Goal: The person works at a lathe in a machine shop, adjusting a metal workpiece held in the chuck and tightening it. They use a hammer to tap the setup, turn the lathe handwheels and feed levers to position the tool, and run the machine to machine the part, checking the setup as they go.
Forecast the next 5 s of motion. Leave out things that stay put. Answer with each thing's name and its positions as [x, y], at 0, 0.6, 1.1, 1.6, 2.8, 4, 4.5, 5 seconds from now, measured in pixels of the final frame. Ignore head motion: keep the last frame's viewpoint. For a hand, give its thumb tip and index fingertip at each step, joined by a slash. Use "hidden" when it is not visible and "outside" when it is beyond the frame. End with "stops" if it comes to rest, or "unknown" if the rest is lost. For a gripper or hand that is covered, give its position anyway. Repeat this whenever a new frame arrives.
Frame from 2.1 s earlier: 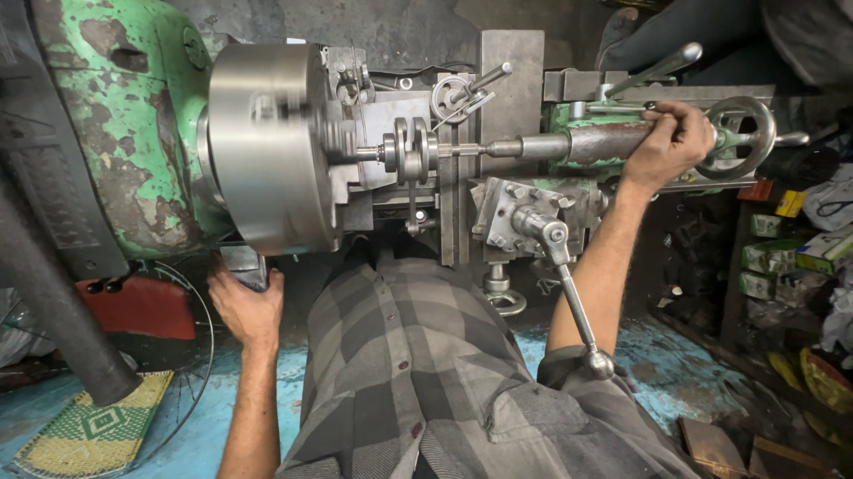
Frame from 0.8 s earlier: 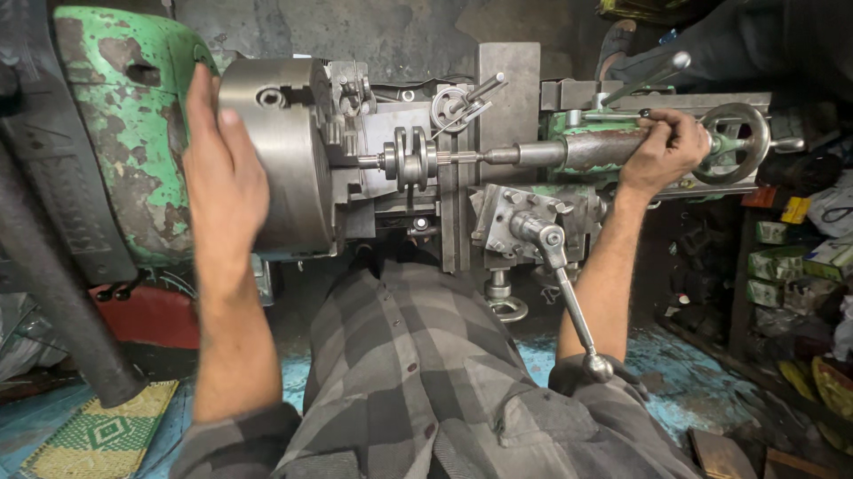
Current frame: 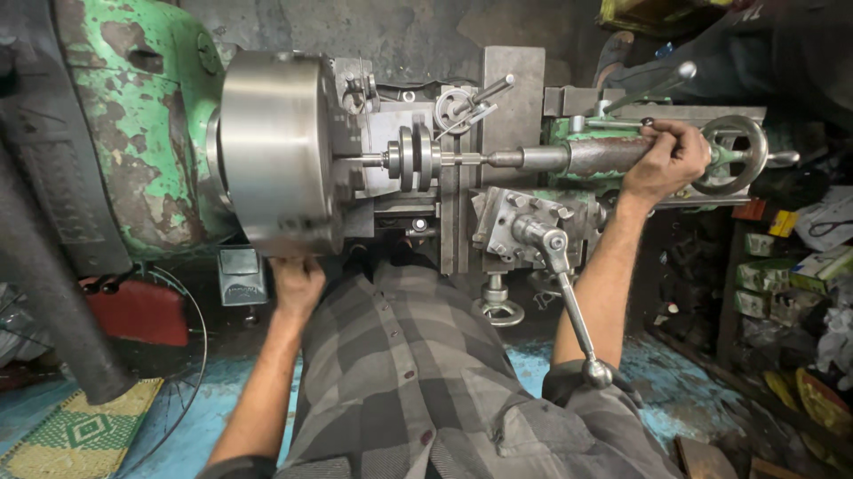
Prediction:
left hand: [306, 257]/[309, 247] [274, 261]/[252, 247] [244, 138]/[209, 116] [257, 246]/[243, 223] [251, 117]/[211, 95] [236, 193]/[218, 220] [294, 256]/[276, 255] [235, 132]/[200, 85]

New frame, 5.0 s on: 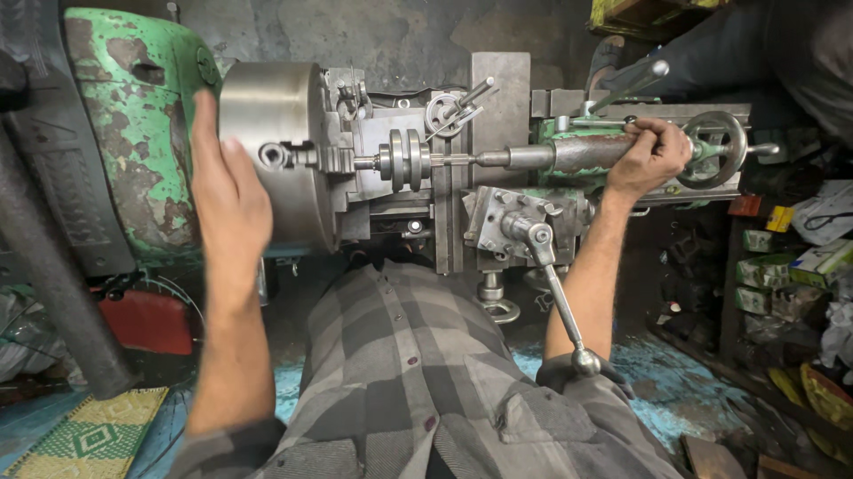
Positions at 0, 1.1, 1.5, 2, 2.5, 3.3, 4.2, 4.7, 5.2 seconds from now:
left hand: [233, 138]/[199, 95] [276, 260]/[259, 259] [228, 170]/[206, 133] [242, 216]/[257, 228] [258, 227]/[273, 215] [258, 278]/[226, 269] [270, 285]/[219, 263] [297, 280]/[269, 257] [355, 233]/[352, 224]

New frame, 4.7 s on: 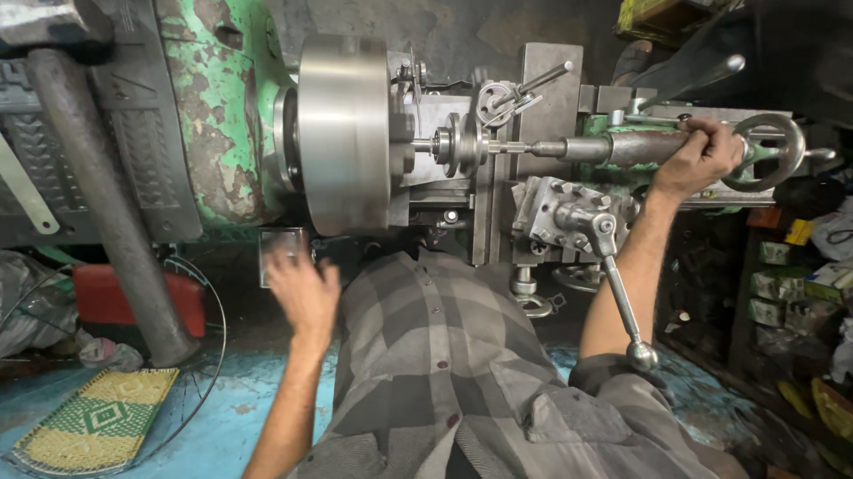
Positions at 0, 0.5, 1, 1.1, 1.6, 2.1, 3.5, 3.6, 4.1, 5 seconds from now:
left hand: [331, 264]/[305, 238] [387, 221]/[382, 212] [383, 217]/[383, 213] [384, 217]/[384, 214] [393, 227]/[387, 214] [394, 229]/[386, 219] [392, 229]/[385, 219] [388, 225]/[384, 219] [303, 225]/[298, 204] [356, 234]/[335, 240]

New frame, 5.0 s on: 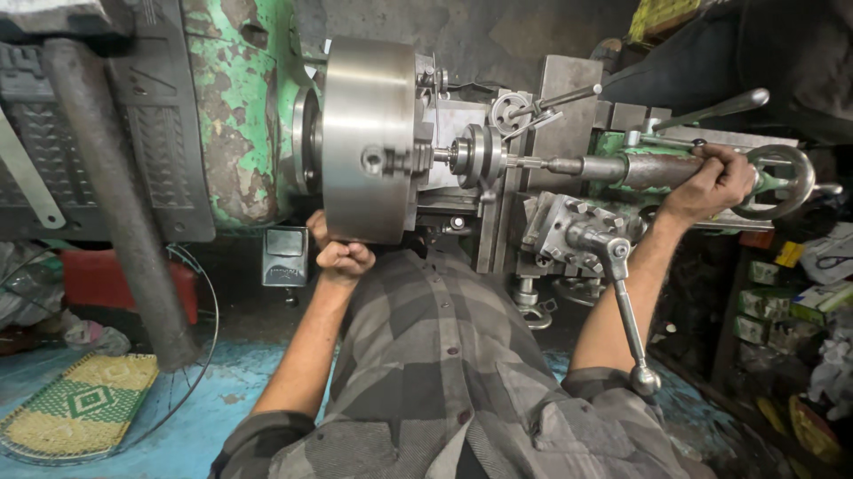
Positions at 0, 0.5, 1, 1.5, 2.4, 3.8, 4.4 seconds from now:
T-handle chuck key: hidden hidden hidden hidden [411, 238] [390, 217] [360, 286]
left hand: [364, 238]/[343, 242] [339, 164]/[316, 135] [352, 239]/[338, 232] [330, 225]/[322, 218] [366, 234]/[351, 227] [170, 302]/[90, 241] [339, 302]/[347, 297]
right hand: [714, 158]/[702, 155] [710, 152]/[704, 144] [709, 225]/[706, 206] [483, 373]/[463, 347] [546, 299]/[537, 292] [401, 266]/[409, 211] [384, 306]/[366, 272]

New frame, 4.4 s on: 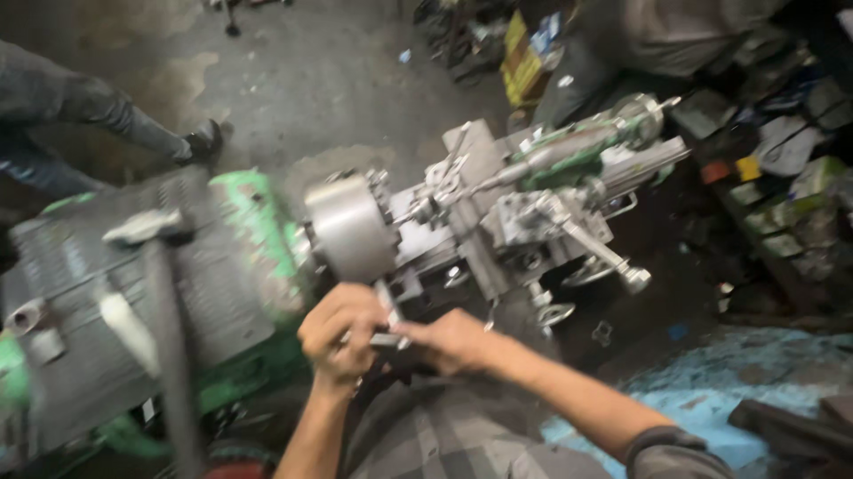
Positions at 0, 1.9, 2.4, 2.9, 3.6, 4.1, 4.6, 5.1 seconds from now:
T-handle chuck key: [389, 323] hidden [392, 350] [676, 306] [673, 225] [663, 235] [653, 234] [653, 235]
left hand: [369, 308]/[375, 311] [386, 332]/[388, 326] [313, 347]/[330, 331] [340, 358]/[307, 366] [335, 378]/[302, 379] [356, 378]/[309, 385] [360, 329]/[351, 315] [324, 202]/[320, 178]

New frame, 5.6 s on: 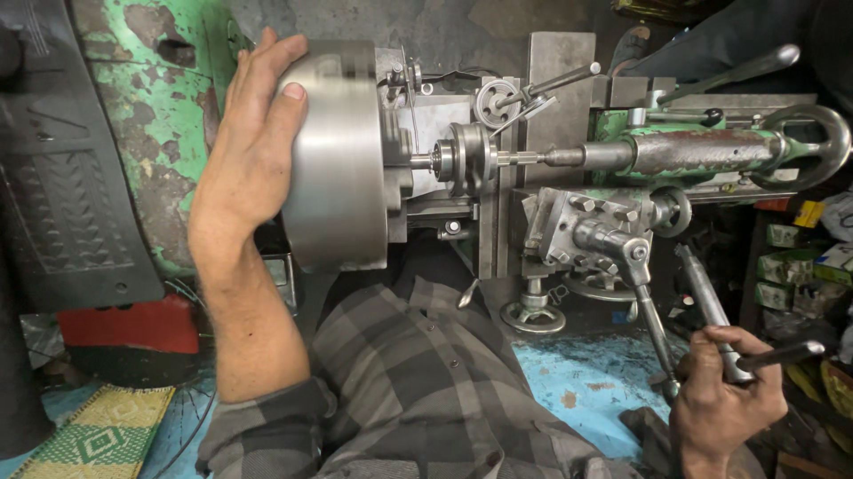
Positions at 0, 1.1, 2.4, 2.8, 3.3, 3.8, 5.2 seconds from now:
steel lathe chuck: [336, 154] [336, 156] [312, 153] stops
T-handle chuck key: [718, 326] [711, 324] [430, 319] [342, 290] hidden hidden hidden
left hand: [291, 93]/[298, 44] [292, 96]/[295, 45] [415, 366]/[404, 357] [326, 303]/[323, 296] [315, 257]/[310, 248] [374, 282]/[364, 275] [294, 286]/[246, 266]
right hand: [707, 334]/[712, 336] [696, 333]/[707, 339] [834, 307]/[836, 301] [817, 185]/[821, 170] [829, 141]/[809, 146] [661, 132]/[663, 122] [693, 116]/[685, 106]

